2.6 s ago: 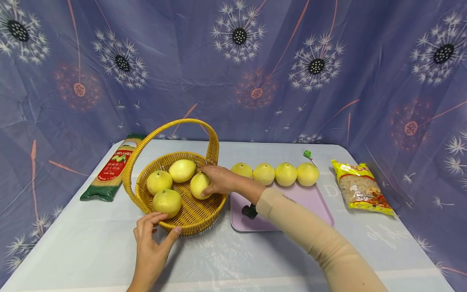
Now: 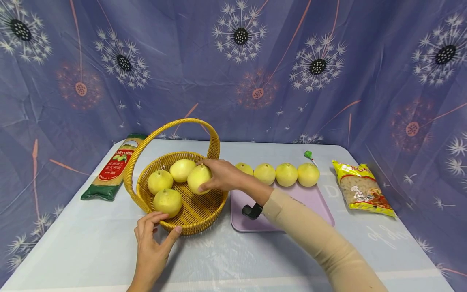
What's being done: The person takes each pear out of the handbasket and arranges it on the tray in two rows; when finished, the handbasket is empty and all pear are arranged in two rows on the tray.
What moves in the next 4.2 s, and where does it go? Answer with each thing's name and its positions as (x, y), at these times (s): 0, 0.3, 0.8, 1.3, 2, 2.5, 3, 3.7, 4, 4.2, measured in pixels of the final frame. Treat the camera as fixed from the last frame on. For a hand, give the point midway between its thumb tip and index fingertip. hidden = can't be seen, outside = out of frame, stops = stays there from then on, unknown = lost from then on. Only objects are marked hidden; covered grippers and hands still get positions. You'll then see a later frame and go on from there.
yellow pear: (200, 179) (202, 177) (204, 175) (210, 172) (218, 169) (227, 167) (236, 171) (243, 178) (245, 185) (246, 187)
right hand: (195, 177) (197, 175) (199, 172) (207, 169) (216, 166) (226, 165) (236, 168) (243, 176) (245, 182) (246, 185)

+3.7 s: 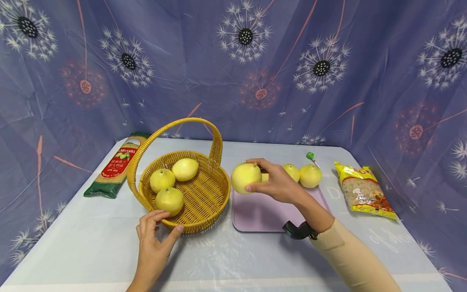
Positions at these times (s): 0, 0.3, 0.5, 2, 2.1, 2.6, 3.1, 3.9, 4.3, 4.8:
yellow pear: (246, 178) (248, 185) (249, 187) (248, 204) stops
right hand: (246, 176) (247, 182) (248, 185) (247, 201) (247, 202) (247, 203) (246, 203) (245, 202) (245, 202) (246, 198)

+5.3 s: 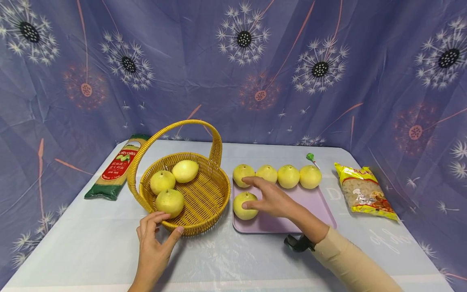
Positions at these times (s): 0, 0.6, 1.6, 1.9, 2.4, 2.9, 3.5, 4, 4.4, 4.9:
right hand: (243, 194) (236, 186) (219, 180) (216, 179) (207, 177) (197, 178) unknown

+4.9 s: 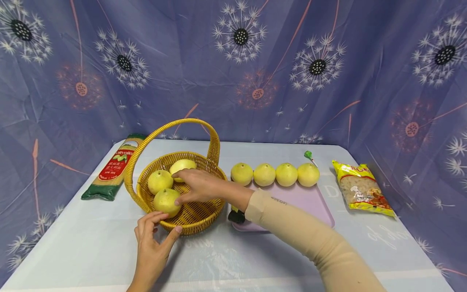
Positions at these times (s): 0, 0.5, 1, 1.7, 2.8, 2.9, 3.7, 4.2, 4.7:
yellow pear: (167, 203) (167, 203) (167, 202) (166, 202) (165, 204) (165, 204) (167, 201) (168, 195) (172, 190)
right hand: (171, 190) (168, 196) (166, 199) (164, 200) (162, 203) (162, 203) (164, 201) (164, 194) (167, 188)

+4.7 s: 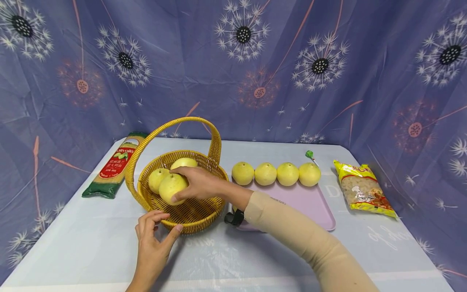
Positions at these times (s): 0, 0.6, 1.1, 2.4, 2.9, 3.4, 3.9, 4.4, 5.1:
yellow pear: (173, 189) (180, 184) (185, 181) (206, 172) (213, 170) (222, 169) (233, 169) (244, 172) (258, 177)
right hand: (168, 186) (175, 180) (181, 177) (201, 168) (212, 166) (221, 165) (233, 166) (245, 167) (259, 173)

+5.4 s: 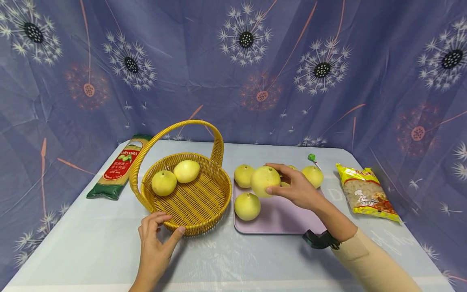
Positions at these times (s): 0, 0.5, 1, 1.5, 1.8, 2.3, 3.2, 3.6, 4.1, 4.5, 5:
yellow pear: (266, 182) (271, 186) (274, 191) (275, 194) (276, 197) (276, 201) (275, 205) stops
right hand: (267, 178) (273, 182) (276, 187) (277, 190) (278, 193) (277, 197) (276, 201) stops

